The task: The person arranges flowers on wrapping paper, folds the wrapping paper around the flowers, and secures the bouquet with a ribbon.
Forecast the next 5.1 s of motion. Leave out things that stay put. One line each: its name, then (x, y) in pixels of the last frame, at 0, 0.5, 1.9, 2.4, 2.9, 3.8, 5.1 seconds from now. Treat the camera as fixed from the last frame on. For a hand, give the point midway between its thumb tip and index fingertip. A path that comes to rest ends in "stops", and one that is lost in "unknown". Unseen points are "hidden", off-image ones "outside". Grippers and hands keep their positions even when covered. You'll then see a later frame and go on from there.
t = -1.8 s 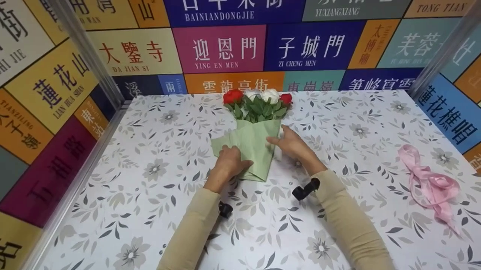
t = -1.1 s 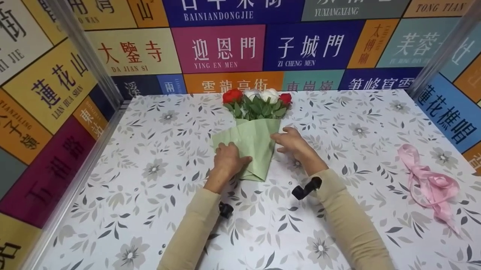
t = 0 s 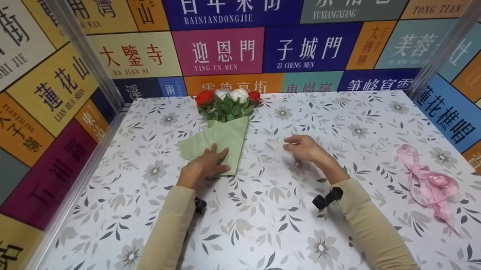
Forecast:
rose bouquet wrapped in green paper: (225, 130) (200, 129) (189, 124) stops
pink satin ribbon: (431, 185) (431, 185) (431, 185) (419, 185) (409, 184) (292, 166) (268, 154)
left hand: (234, 154) (209, 151) (196, 146) (201, 136) (221, 146) (288, 153) (265, 136)
right hand: (289, 139) (322, 144) unknown

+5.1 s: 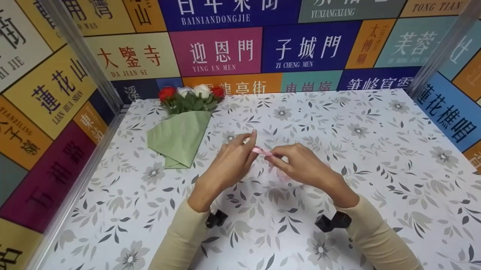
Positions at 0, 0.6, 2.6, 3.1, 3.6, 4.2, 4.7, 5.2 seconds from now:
pink satin ribbon: (267, 155) (278, 164) (265, 167) (262, 173) (260, 168) stops
left hand: (263, 138) (253, 152) (112, 163) (102, 164) (122, 158) (135, 155) (161, 143) (172, 137)
right hand: (274, 158) (293, 149) unknown

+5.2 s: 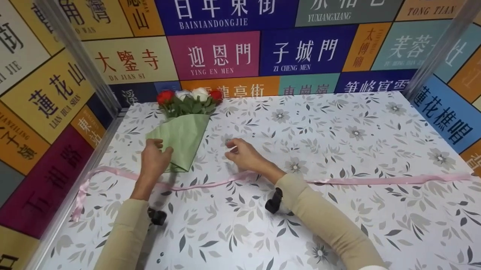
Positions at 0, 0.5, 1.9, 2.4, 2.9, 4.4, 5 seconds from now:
rose bouquet wrapped in green paper: (186, 129) (186, 129) (191, 133) (197, 123) (210, 115) (274, 128) (274, 153)
left hand: (171, 141) (182, 139) (191, 152) (199, 146) (209, 130) (265, 135) (263, 152)
right hand: (231, 146) (207, 142) (206, 139) (210, 135) (222, 130) (288, 134) (287, 157)

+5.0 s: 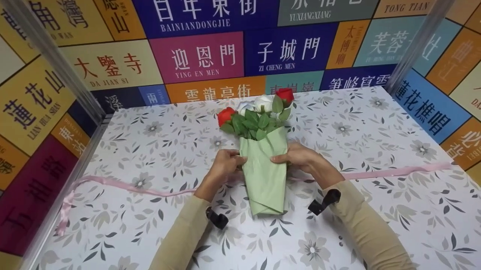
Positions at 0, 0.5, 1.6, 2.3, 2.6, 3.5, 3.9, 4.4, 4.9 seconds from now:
rose bouquet wrapped in green paper: (262, 152) (260, 161) stops
pink satin ribbon: (242, 177) (242, 177) (242, 177) (239, 177) (240, 177) (238, 171) (238, 163) stops
left hand: (251, 152) (250, 158) (222, 169) (227, 179) (226, 178) (233, 155) (240, 150) (242, 147) (247, 149)
right hand: (275, 156) (276, 163) (320, 159) (346, 175) (346, 177) (323, 160) (300, 152) (287, 145) (272, 140)

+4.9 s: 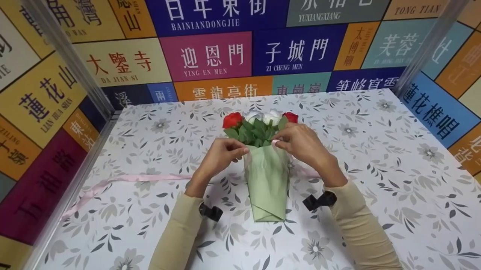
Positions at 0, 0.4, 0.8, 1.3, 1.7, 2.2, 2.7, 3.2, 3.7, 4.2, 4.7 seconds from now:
pink satin ribbon: (247, 156) (251, 153) (254, 149) (254, 152) (251, 151) (246, 153) (254, 154) (259, 159) (257, 163) stops
right hand: (278, 139) (268, 136) (259, 142) (257, 146) (262, 142) (253, 151) (265, 145) (286, 158) (278, 157) (258, 165) (268, 161)

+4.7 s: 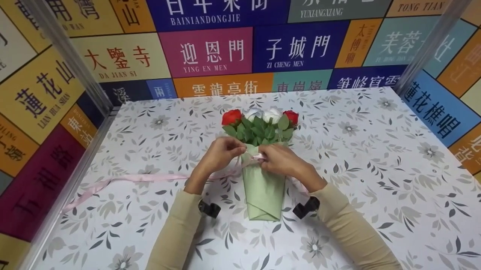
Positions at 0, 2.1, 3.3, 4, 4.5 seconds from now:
pink satin ribbon: (255, 159) hidden (262, 167) stops

